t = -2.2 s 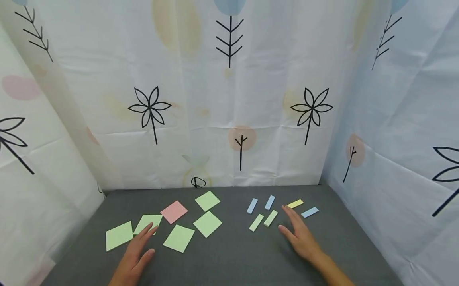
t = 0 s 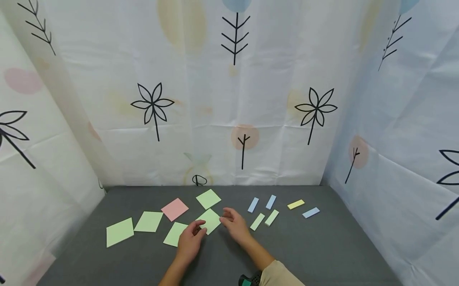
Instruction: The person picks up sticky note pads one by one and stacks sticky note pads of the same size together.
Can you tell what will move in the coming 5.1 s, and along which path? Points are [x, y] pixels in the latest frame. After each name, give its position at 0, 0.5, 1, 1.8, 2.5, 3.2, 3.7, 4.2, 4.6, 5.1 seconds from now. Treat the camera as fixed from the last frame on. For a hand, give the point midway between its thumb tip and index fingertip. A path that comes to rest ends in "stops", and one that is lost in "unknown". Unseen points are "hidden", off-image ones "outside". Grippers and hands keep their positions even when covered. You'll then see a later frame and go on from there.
right hand: [220, 216] [220, 219] [221, 224] [223, 226] [224, 224] [220, 231] stops

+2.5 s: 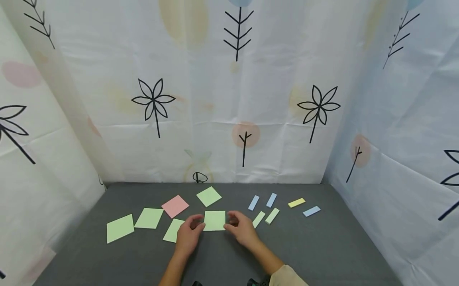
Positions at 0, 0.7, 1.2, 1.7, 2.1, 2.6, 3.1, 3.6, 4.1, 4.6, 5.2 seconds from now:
right hand: [224, 222] [220, 228] [220, 227] [220, 226] [220, 227] [220, 227] [221, 228] [220, 227] [220, 225] [222, 218] [218, 203]

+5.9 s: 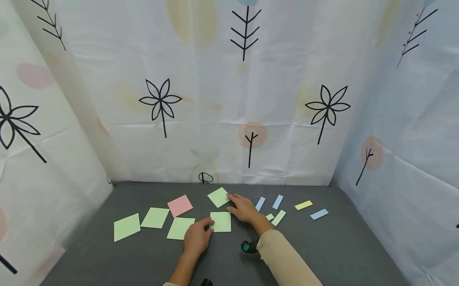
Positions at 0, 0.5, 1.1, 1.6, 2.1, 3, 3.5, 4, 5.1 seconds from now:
green square sticky note pad: [219, 197] [233, 199] stops
right hand: [226, 202] [239, 205] [243, 210] [244, 208] [237, 208] [237, 208] [237, 208] [236, 208] [237, 203]

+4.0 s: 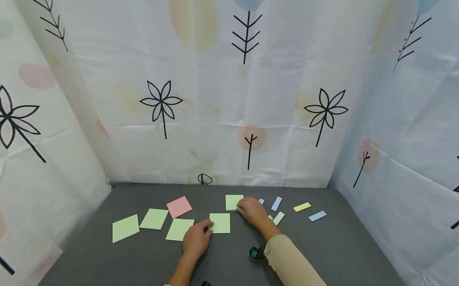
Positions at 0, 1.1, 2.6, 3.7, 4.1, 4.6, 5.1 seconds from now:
green square sticky note pad: [235, 203] [234, 202] [236, 204] [231, 219] [231, 221] [229, 222] [226, 222]
right hand: [235, 210] [236, 204] [241, 200] [238, 210] [236, 215] stops

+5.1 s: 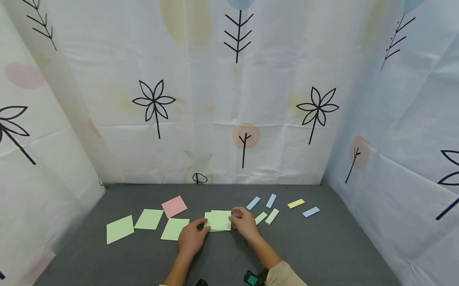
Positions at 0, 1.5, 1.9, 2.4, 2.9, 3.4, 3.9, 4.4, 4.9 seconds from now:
left hand: [207, 225] [206, 226] [206, 226] [206, 227] [205, 226] [206, 227] [206, 227] [205, 228] [194, 226]
right hand: [230, 216] [223, 216] [223, 215] [221, 216] [219, 221] stops

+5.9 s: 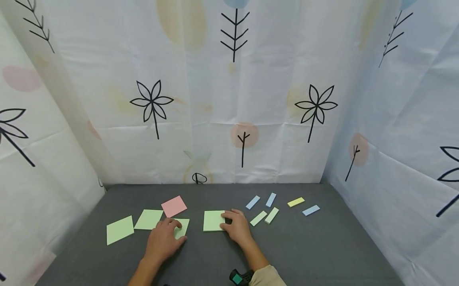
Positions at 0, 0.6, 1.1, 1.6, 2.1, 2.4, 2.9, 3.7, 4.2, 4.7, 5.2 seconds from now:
green square sticky note pad: [176, 230] [178, 228] [178, 229] [180, 226] [180, 225] [180, 225] [180, 225] [179, 226] [179, 226] [187, 227] [198, 224]
left hand: [181, 235] [179, 236] [174, 236] [175, 234] [176, 232] [175, 228] [174, 226] [173, 228] [171, 223] [174, 215] [186, 212]

